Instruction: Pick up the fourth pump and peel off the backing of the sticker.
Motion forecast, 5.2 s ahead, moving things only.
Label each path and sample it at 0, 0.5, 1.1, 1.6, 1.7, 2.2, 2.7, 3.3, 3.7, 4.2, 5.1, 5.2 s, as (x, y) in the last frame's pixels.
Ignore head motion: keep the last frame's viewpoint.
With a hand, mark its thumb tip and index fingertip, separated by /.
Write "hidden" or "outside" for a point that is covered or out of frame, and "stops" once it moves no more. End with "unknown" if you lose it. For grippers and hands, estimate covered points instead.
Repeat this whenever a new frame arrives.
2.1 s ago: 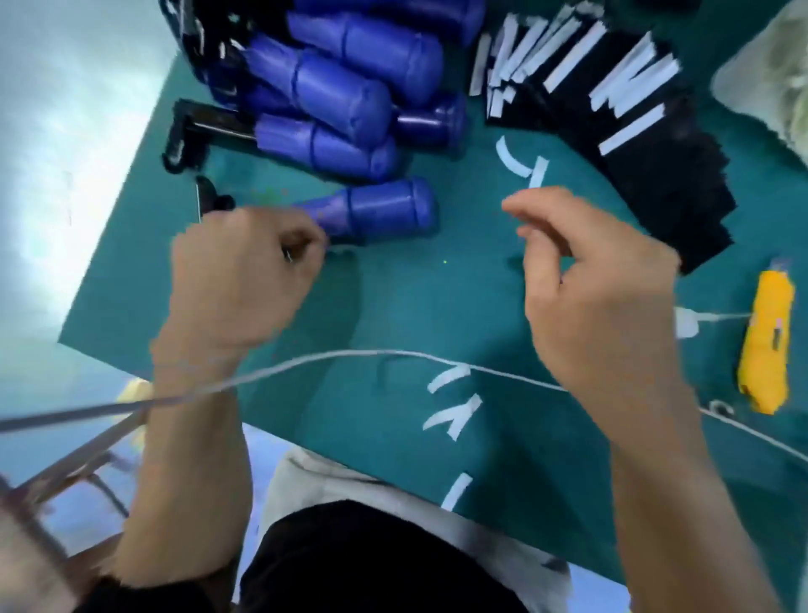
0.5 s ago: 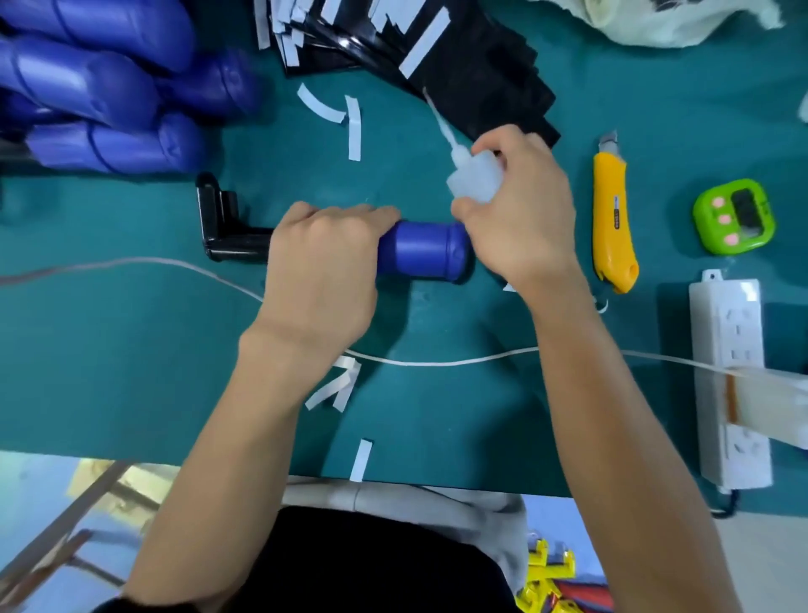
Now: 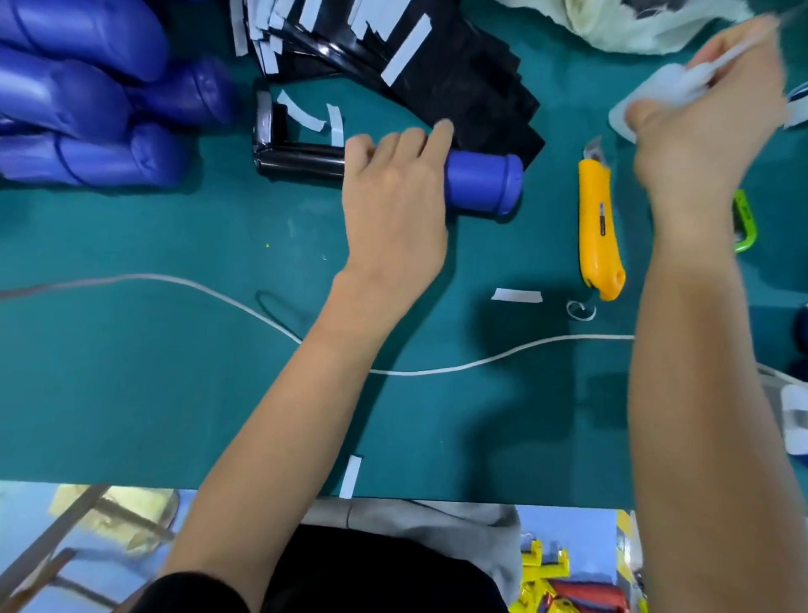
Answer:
blue and black pump: hidden hidden (364, 198) (355, 187) (354, 187) stops
translucent glue bottle: (583, 136) (658, 101) stops
black ProTaper sticker: (465, 104) (465, 104) (465, 104) (473, 122) (526, 105) (424, 228) (450, 203) (429, 279) (424, 285) stops
white sticker backing strip: (405, 49) (405, 49) (405, 49) (419, 94) (454, 109) (462, 133) (470, 159) hidden hidden hidden hidden hidden

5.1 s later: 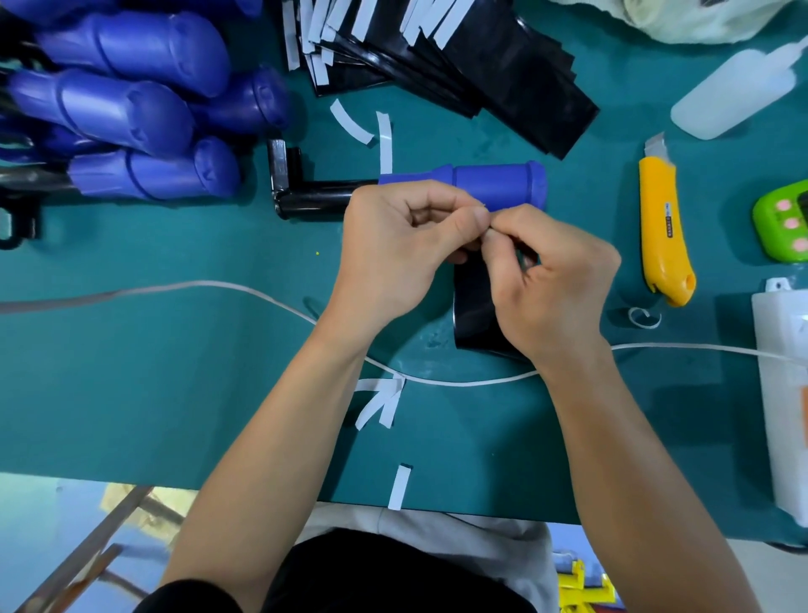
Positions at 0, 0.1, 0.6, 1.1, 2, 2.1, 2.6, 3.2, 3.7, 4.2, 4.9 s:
black ProTaper sticker: (477, 297) (475, 296) (479, 294) (483, 289) (476, 304) (487, 282) (482, 292) (491, 296) (491, 297) (493, 297) (499, 302)
white sticker backing strip: hidden hidden hidden (484, 208) (455, 239) (474, 216) (512, 188) (513, 185) (516, 187) (522, 188) (524, 195)
left hand: (475, 218)/(481, 220) (472, 217)/(479, 220) (470, 213)/(473, 222) (465, 207)/(466, 222) (468, 178)/(467, 232) (457, 181)/(476, 209) (468, 222)/(478, 199) (473, 233)/(486, 213) (474, 233)/(490, 211) (479, 239)/(494, 216) (484, 245)/(501, 221)
right hand: (504, 221)/(494, 247) (501, 223)/(492, 248) (491, 228)/(487, 241) (483, 227)/(488, 236) (466, 236)/(468, 258) (494, 219)/(494, 237) (497, 214)/(494, 210) (513, 215)/(501, 211) (511, 216)/(504, 215) (515, 233)/(505, 233) (519, 225)/(509, 227)

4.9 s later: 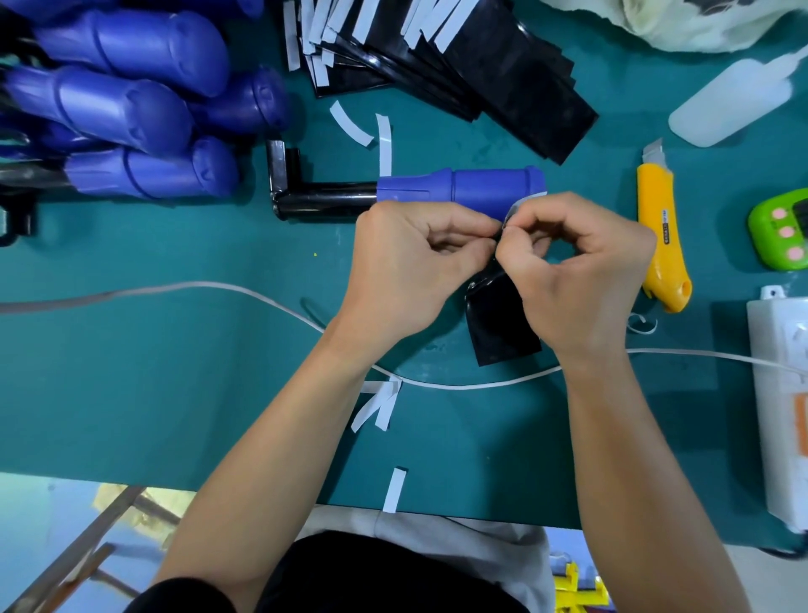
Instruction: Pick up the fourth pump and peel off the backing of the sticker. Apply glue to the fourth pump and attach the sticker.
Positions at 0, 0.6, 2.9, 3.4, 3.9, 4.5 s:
blue and black pump: (407, 192) (407, 192) (399, 194) (398, 199) (402, 195) (418, 206)
translucent glue bottle: (730, 101) (730, 101) (631, 170) (619, 176) (633, 168) (662, 126)
white sticker backing strip: (523, 201) (526, 200) (611, 187) stops
left hand: (482, 250)/(499, 227) (480, 246)/(496, 223) (437, 226)/(422, 166) (456, 224)/(438, 156) (456, 225)/(446, 159) (479, 225)/(463, 169)
right hand: (517, 231)/(507, 233) (515, 226)/(505, 229) (600, 182)/(653, 158) (591, 195)/(621, 161) (615, 179)/(612, 178) (660, 113)/(608, 146)

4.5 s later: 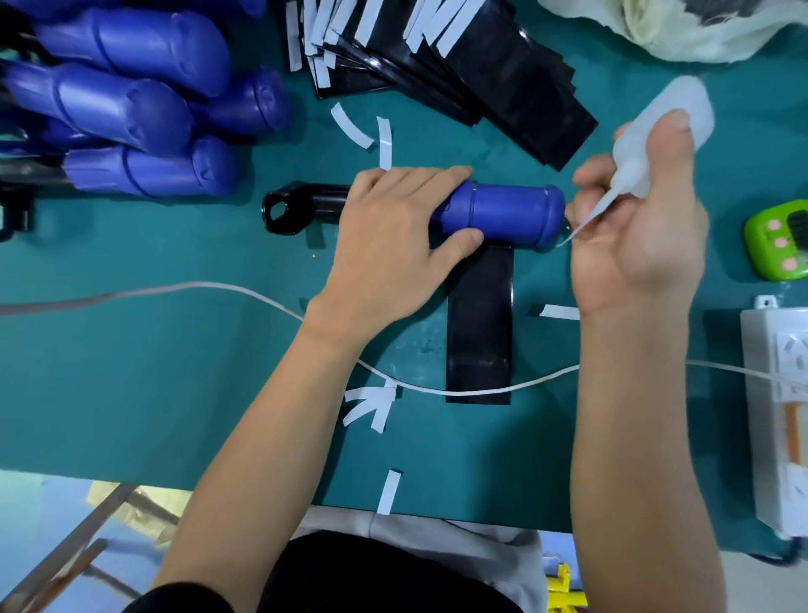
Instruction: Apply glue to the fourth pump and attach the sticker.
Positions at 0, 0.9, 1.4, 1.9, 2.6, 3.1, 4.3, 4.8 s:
blue and black pump: (417, 210) (420, 212) (414, 178) (409, 164) (409, 187) (396, 177) (396, 186) (394, 185)
translucent glue bottle: (660, 137) (692, 160) (689, 169) (559, 215) (604, 241) (759, 130) (586, 96) (610, 95)
black ProTaper sticker: (480, 320) (480, 320) (476, 274) (471, 261) (525, 292) (516, 281) stops
left hand: (478, 229)/(463, 173) (465, 252)/(454, 180) (463, 214)/(439, 125) (461, 193)/(421, 108) (463, 208)/(439, 135) (442, 200)/(415, 135) (449, 217)/(426, 145) (449, 215)/(426, 144)
right hand: (658, 123)/(607, 154) (657, 152)/(611, 160) (663, 161)/(622, 175) (530, 233)/(513, 242) (565, 269)/(551, 268) (710, 133)/(655, 139) (514, 100)/(493, 124) (535, 100)/(517, 120)

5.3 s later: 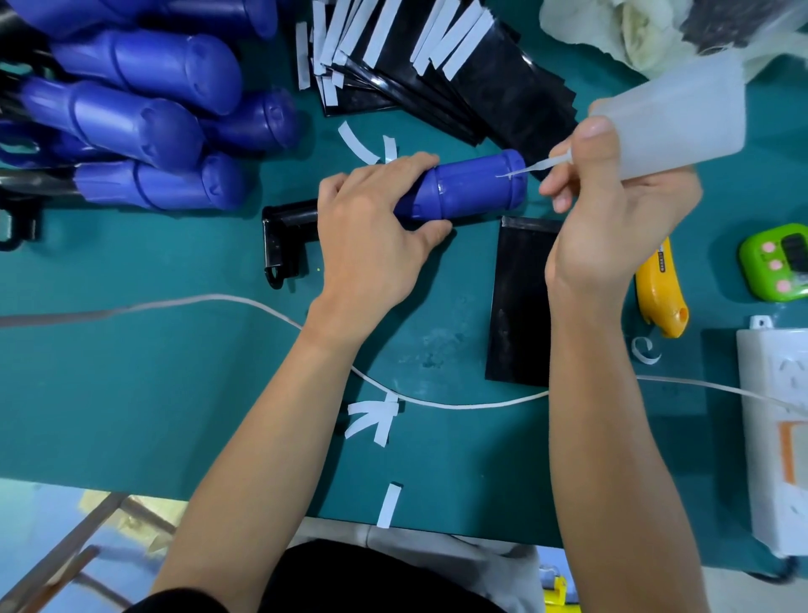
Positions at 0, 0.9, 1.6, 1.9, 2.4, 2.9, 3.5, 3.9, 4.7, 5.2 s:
translucent glue bottle: (664, 119) (602, 131) (683, 118) hidden hidden hidden (670, 126) stops
black ProTaper sticker: (521, 300) (521, 300) (521, 300) (521, 300) (521, 300) (521, 300) (553, 268) (510, 267) (474, 276) (471, 271)
right hand: (590, 118)/(566, 138) (526, 133)/(517, 145) (600, 112)/(581, 137) unknown

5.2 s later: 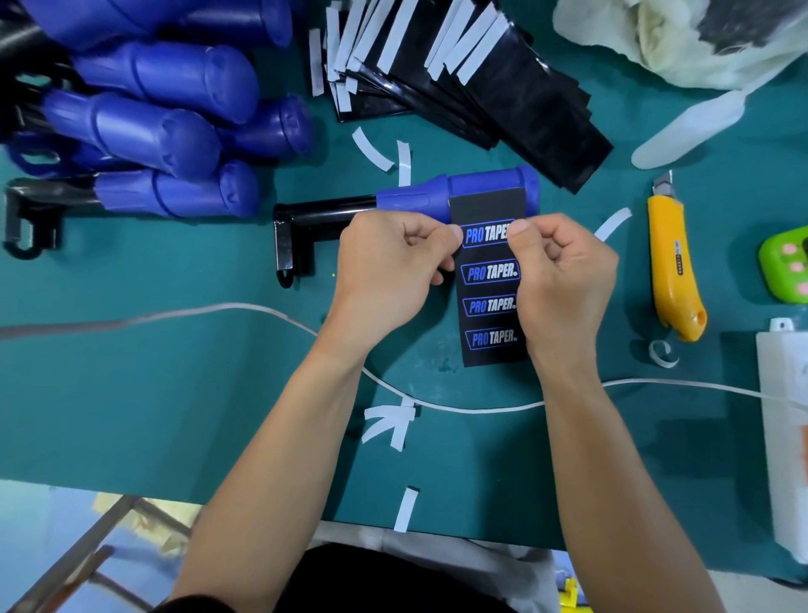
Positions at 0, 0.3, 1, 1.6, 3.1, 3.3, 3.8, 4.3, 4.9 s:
left hand: (453, 231)/(458, 251) (452, 230)/(457, 249) (454, 228)/(458, 248) (444, 204)/(428, 232) (456, 179)/(451, 166) (456, 184)/(452, 169) (447, 174)/(452, 167) (456, 176)/(449, 160) (440, 177)/(450, 162)
right hand: (520, 218)/(509, 237) (521, 218)/(509, 240) (520, 213)/(510, 245) (519, 212)/(512, 245) (508, 180)/(507, 158) (514, 180)/(511, 155) (534, 174)/(515, 159) (532, 182)/(517, 162) (537, 178)/(516, 165)

